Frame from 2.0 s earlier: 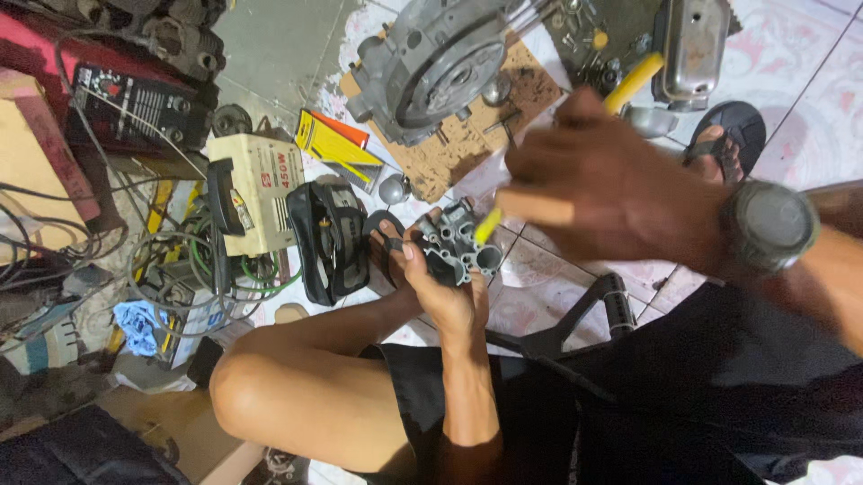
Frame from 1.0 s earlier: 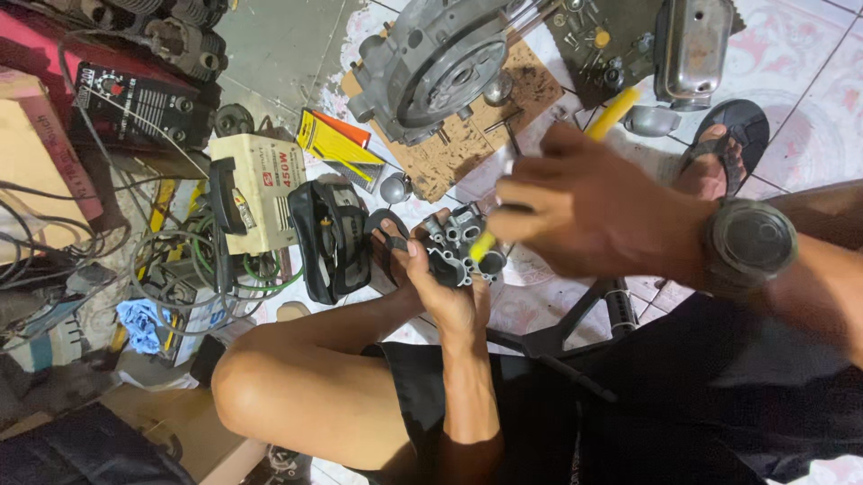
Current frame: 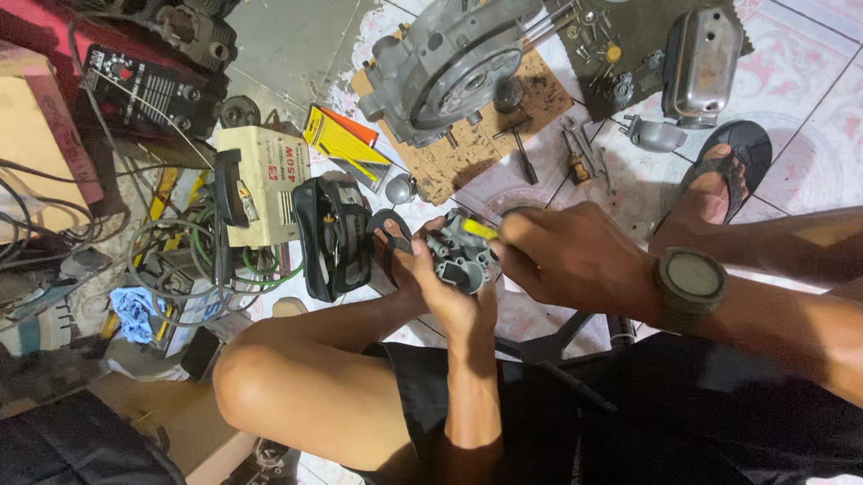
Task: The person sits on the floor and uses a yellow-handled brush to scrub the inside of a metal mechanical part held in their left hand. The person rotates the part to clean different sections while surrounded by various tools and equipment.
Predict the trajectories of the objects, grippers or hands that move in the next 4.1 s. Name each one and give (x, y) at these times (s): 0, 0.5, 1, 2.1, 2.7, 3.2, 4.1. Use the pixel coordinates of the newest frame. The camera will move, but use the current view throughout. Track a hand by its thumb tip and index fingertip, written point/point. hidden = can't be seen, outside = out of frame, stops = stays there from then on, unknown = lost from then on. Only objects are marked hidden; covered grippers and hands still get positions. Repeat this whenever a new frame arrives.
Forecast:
yellow-handled wire brush: (539, 252) (542, 265) (544, 216) (574, 160) (567, 179) (578, 156) (578, 159)
left hand: (415, 246)/(437, 225) (402, 250)/(428, 226) (414, 253)/(441, 232) (417, 247)/(388, 222) (419, 248)/(388, 223) (420, 247)/(390, 222) (426, 244)/(455, 226)
right hand: (502, 245)/(524, 255) (504, 256)/(520, 266) (502, 207)/(514, 218) (531, 217)/(526, 220) (519, 230)/(523, 243) (540, 211)/(536, 220) (541, 207)/(530, 227)

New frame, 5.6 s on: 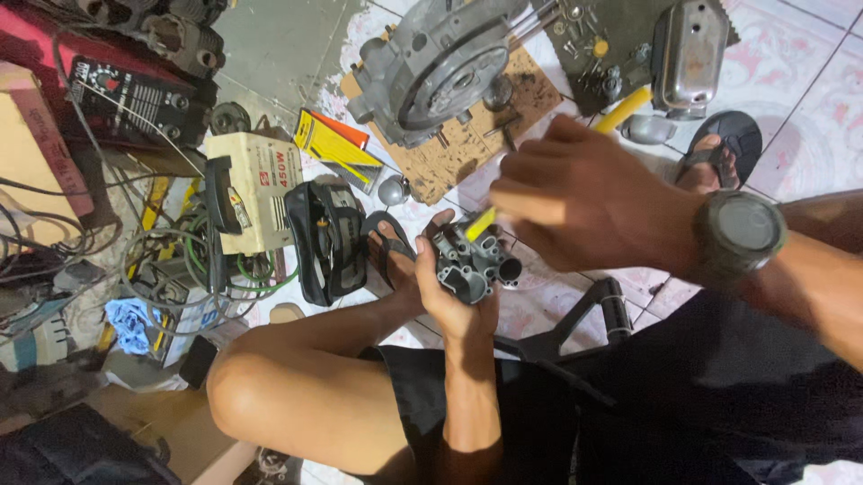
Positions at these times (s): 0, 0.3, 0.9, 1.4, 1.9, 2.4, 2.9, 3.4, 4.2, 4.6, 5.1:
yellow-handled wire brush: (556, 162) (555, 162) (552, 159) (580, 130) (539, 174) (547, 178) (564, 180) (559, 258) (580, 201) (556, 229) (548, 229)
gray metal carburetor body: (472, 261) (471, 258) (473, 256) (470, 255) (470, 248) (476, 244) (468, 249) (456, 256) (447, 247) stops
left hand: (420, 244)/(451, 215) (416, 239)/(450, 211) (418, 239)/(446, 213) (414, 241)/(443, 218) (430, 244)/(438, 212) (440, 239)/(445, 215) (419, 250)/(423, 216) (412, 263)/(414, 225) (407, 262)/(406, 223) (412, 255)/(411, 221) (407, 254)/(405, 223)
right hand: (499, 209)/(506, 210) (506, 210)/(500, 207) (508, 209)/(501, 209) (539, 172)/(526, 176) (477, 239)/(480, 159) (528, 233)/(482, 157) (521, 206)/(525, 180) (525, 286)/(484, 261) (545, 236)/(527, 233) (539, 253)/(515, 254) (517, 270)/(503, 256)

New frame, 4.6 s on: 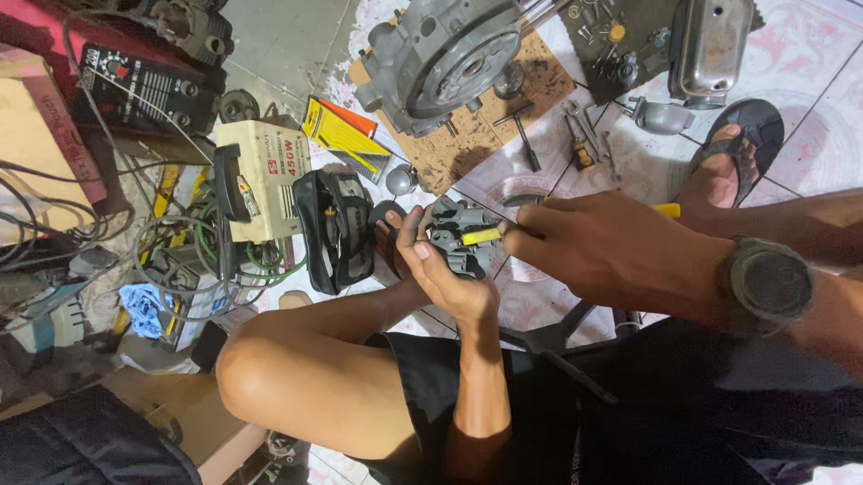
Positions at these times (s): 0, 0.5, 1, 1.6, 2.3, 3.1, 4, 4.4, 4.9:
yellow-handled wire brush: (569, 224) (560, 223) (573, 249) (570, 236) (614, 198) (590, 206) (568, 221) (575, 263) (564, 261)
left hand: (420, 247)/(420, 212) (415, 245)/(414, 214) (422, 257)/(408, 222) (440, 249)/(419, 223) (418, 255)/(406, 220) (411, 235)/(436, 199) (404, 240)/(440, 210) (398, 251)/(431, 202) (409, 239)/(436, 198)
right hand: (551, 248)/(525, 248) (527, 264)/(513, 250) (541, 262)/(536, 251) (550, 262)/(524, 252) (577, 221)/(570, 213) (547, 212)/(527, 200) (551, 229)/(509, 212) (563, 282)/(570, 271) (579, 287)/(555, 277)

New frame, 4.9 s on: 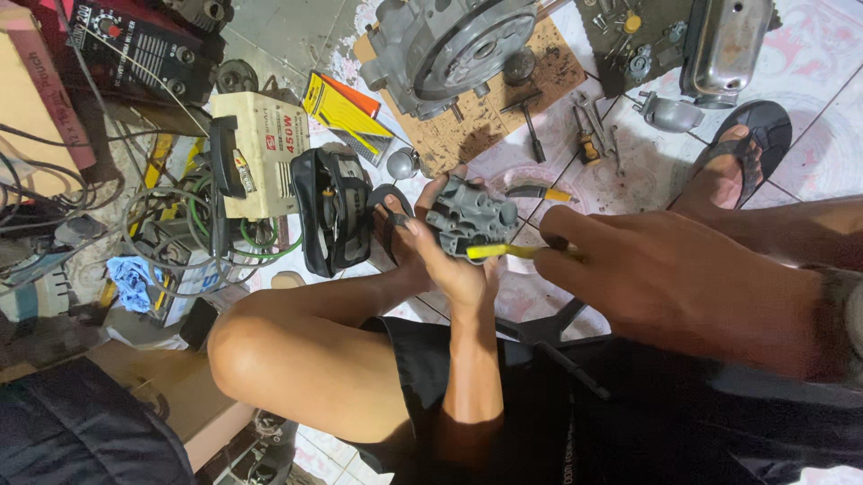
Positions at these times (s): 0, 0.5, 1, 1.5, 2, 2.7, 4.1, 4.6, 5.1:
yellow-handled wire brush: (573, 253) (569, 255) (515, 237) (521, 263) (531, 275) (526, 268) (533, 251) (523, 253) (526, 252)
left hand: (414, 223)/(442, 183) (408, 215)/(440, 179) (428, 210)/(460, 175) (425, 212)/(457, 186) (426, 214)/(460, 196) (425, 212)/(463, 194) (415, 229)/(440, 210) stops
right hand: (586, 280)/(563, 269) (578, 273)/(547, 263) (505, 258)/(489, 222) (515, 289)/(520, 268) (537, 308)/(520, 282) (516, 285)/(513, 275) (517, 265)/(520, 262) (506, 270)/(505, 264) (505, 267)/(509, 263)

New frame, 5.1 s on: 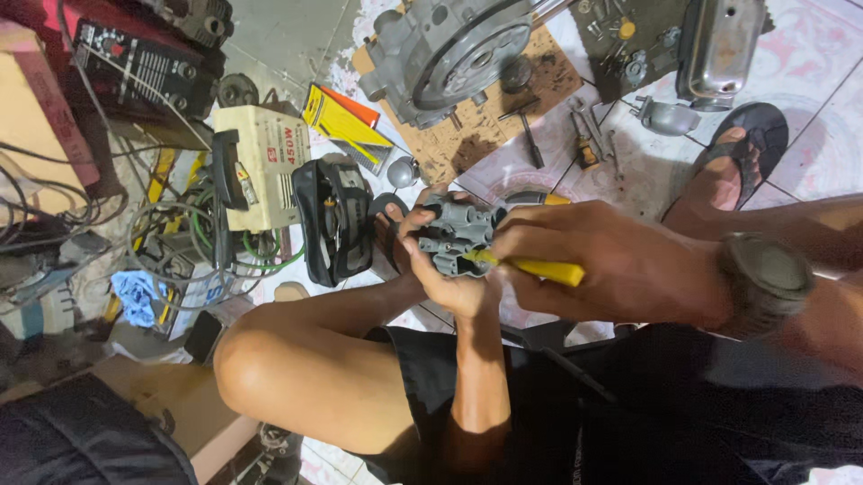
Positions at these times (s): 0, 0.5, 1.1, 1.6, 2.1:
yellow-handled wire brush: (520, 264) (514, 276) (514, 291) (515, 286) (512, 296)
left hand: (411, 242)/(433, 226) (404, 240)/(427, 221) (395, 245)/(417, 222) (398, 236)/(405, 207) (395, 233)/(417, 210)
right hand: (501, 280)/(504, 275) (503, 287)/(500, 280) (508, 309)/(492, 301) (507, 302)/(494, 295) (507, 319)/(496, 300)

